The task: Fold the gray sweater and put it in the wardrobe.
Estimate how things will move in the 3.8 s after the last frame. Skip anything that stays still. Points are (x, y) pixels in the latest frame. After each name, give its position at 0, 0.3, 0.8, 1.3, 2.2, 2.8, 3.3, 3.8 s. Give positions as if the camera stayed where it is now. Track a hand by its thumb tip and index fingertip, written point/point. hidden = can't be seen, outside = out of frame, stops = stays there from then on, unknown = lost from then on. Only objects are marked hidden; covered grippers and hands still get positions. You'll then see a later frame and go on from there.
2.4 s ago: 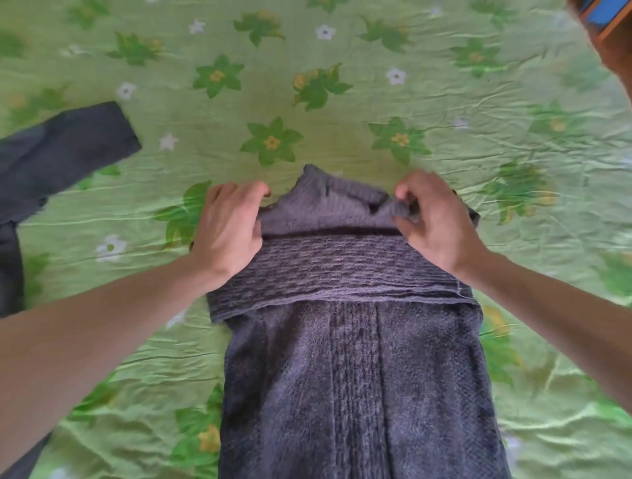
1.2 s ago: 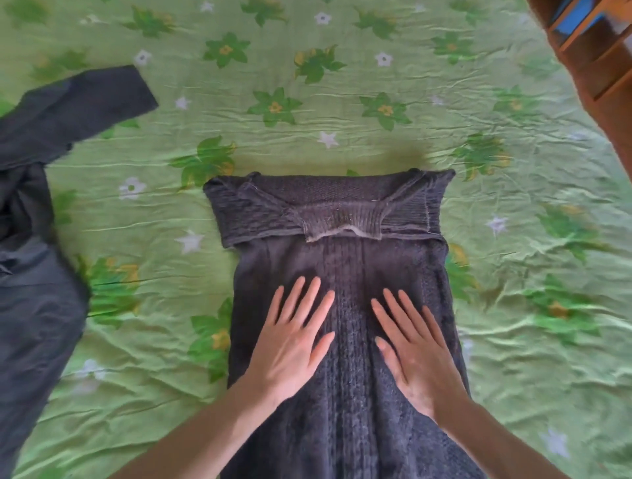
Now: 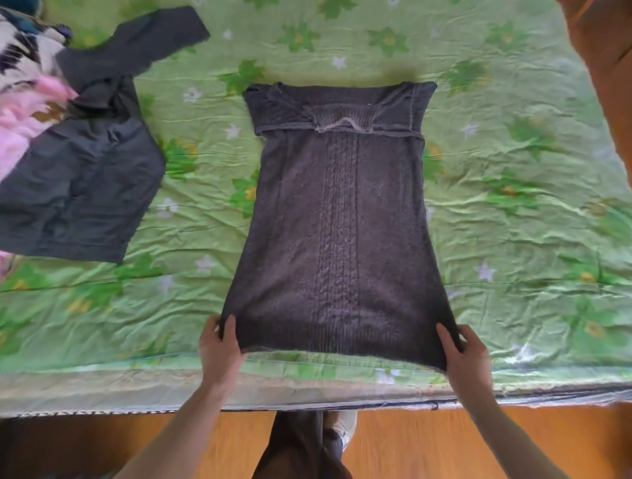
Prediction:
gray knitted sweater: (339, 225) (340, 224) (341, 229) (343, 198) (343, 172) (340, 162) (339, 161) (345, 207)
left hand: (232, 319)/(237, 327) (241, 328)/(228, 332) (241, 353)/(243, 335) (235, 230)/(235, 231) (250, 132)/(246, 146) (294, 213)/(293, 202) (239, 235)/(264, 208) (230, 303)/(267, 268)
right hand: (439, 330)/(440, 337) (437, 338)/(446, 344) (440, 355)/(438, 337) (450, 249)/(443, 255) (433, 136)/(432, 149) (392, 214)/(390, 190) (419, 225)/(396, 197) (474, 305)/(421, 258)

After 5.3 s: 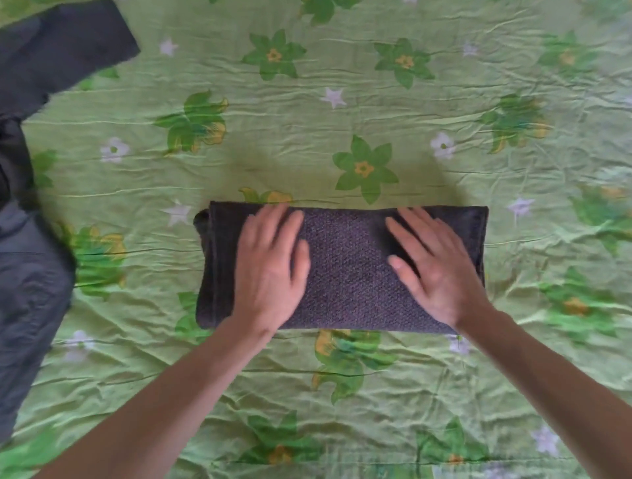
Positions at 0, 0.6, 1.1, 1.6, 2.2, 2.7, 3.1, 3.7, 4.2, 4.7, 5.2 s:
gray knitted sweater: (344, 269) (345, 268) (345, 268) (346, 269) (280, 254) (254, 270) (265, 264) (268, 265) (267, 273) (243, 276) hidden
left hand: (301, 237)/(294, 211) (324, 258)/(306, 215) (284, 247)/(263, 210) (370, 281)/(368, 241) (259, 235)/(263, 242) (191, 256)/(176, 235) (259, 269)/(254, 229) (256, 239)/(237, 212) (238, 242)/(221, 260) (126, 226)/(163, 207) unknown
right hand: (394, 255)/(395, 219) (385, 259)/(394, 218) (433, 249)/(452, 213) (451, 247)/(461, 243) (274, 281)/(254, 249) (264, 267)/(284, 214) (271, 263)/(293, 218) (296, 236)/(336, 203) (281, 259)/(317, 241) (301, 234)/(379, 201) unknown

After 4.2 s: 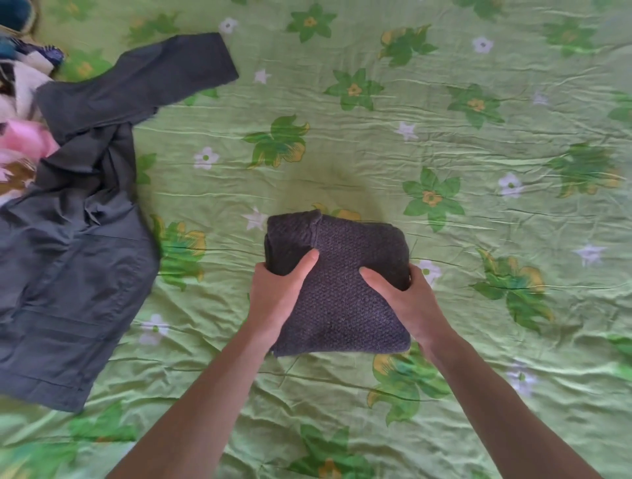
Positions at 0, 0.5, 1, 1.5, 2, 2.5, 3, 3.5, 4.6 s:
gray knitted sweater: (338, 284) (382, 277) hidden hidden hidden hidden hidden hidden hidden
left hand: (316, 252)/(290, 267) (330, 220)/(295, 211) unknown
right hand: (361, 272)/(385, 260) (459, 245)/(486, 227) unknown

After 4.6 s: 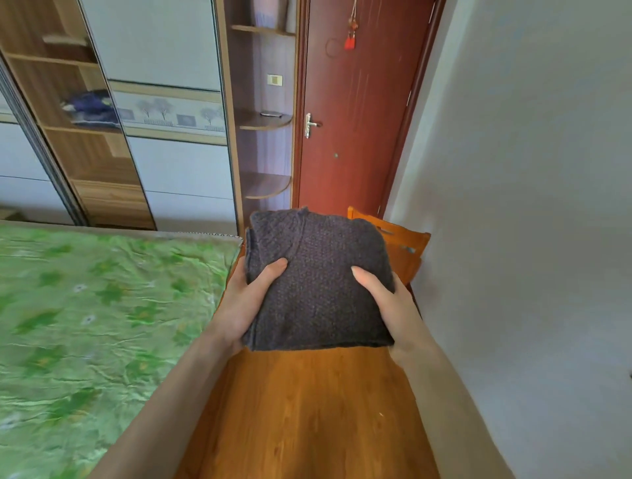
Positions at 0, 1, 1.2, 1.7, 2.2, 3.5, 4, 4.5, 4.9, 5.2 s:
gray knitted sweater: (318, 281) (310, 142) (304, 132) (274, 119) (237, 107) (144, 106) (95, 98) (57, 88) (32, 77) (23, 70)
left hand: (288, 260)/(272, 246) (296, 134)/(284, 138) (289, 125)/(277, 129) (262, 111)/(250, 120) (226, 99)/(214, 108) (140, 90)/(130, 96) (85, 81)/(75, 86) (46, 72)/(33, 76) (19, 62)/(5, 70) (7, 55)/outside
right hand: (357, 267)/(368, 255) (325, 140)/(331, 148) (317, 128)/(321, 136) (285, 113)/(288, 122) (245, 99)/(246, 108) (153, 89)/(144, 96) (102, 82)/(96, 89) (64, 72)/(59, 80) (40, 60)/(39, 69) (31, 55)/(33, 64)

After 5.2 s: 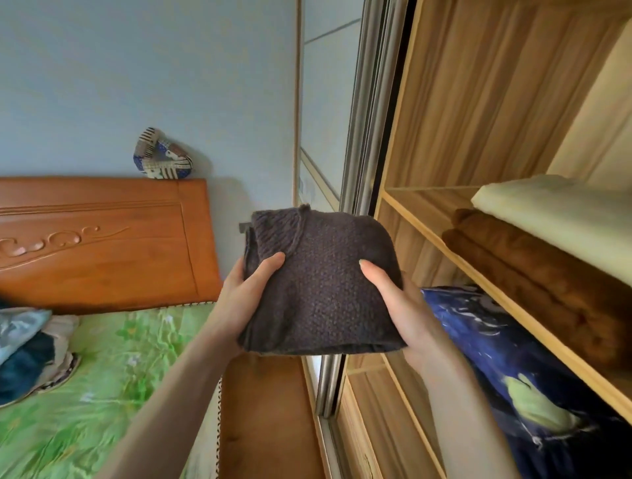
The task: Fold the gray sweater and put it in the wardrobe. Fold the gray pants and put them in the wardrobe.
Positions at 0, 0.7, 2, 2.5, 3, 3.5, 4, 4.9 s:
gray knitted sweater: (321, 283) (351, 210) (584, 147) outside (630, 201) (630, 201) (630, 201) hidden
left hand: (285, 256)/(272, 249) (318, 170)/(323, 175) (541, 80)/(541, 109) (606, 125)/(581, 117) (614, 151)/outside (600, 145)/outside outside unknown
right hand: (362, 263)/(372, 261) (364, 183)/(390, 194) (616, 77)/outside outside outside outside unknown

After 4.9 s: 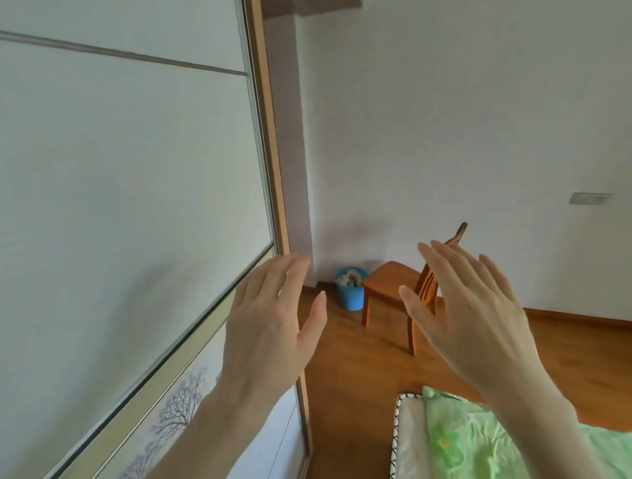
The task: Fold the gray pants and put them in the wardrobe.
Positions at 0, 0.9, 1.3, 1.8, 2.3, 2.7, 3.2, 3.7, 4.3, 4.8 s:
left hand: (317, 292)/(303, 263) (380, 200)/(376, 193) (414, 191)/(412, 183) (434, 180)/(434, 174) (462, 170)/(466, 166) (518, 178)/(525, 173) (625, 179)/outside outside outside outside
right hand: (406, 289)/(425, 250) (418, 204)/(437, 191) (442, 194)/(462, 185) (463, 179)/(482, 174) (488, 173)/(510, 170) (539, 184)/(566, 180) outside outside outside outside

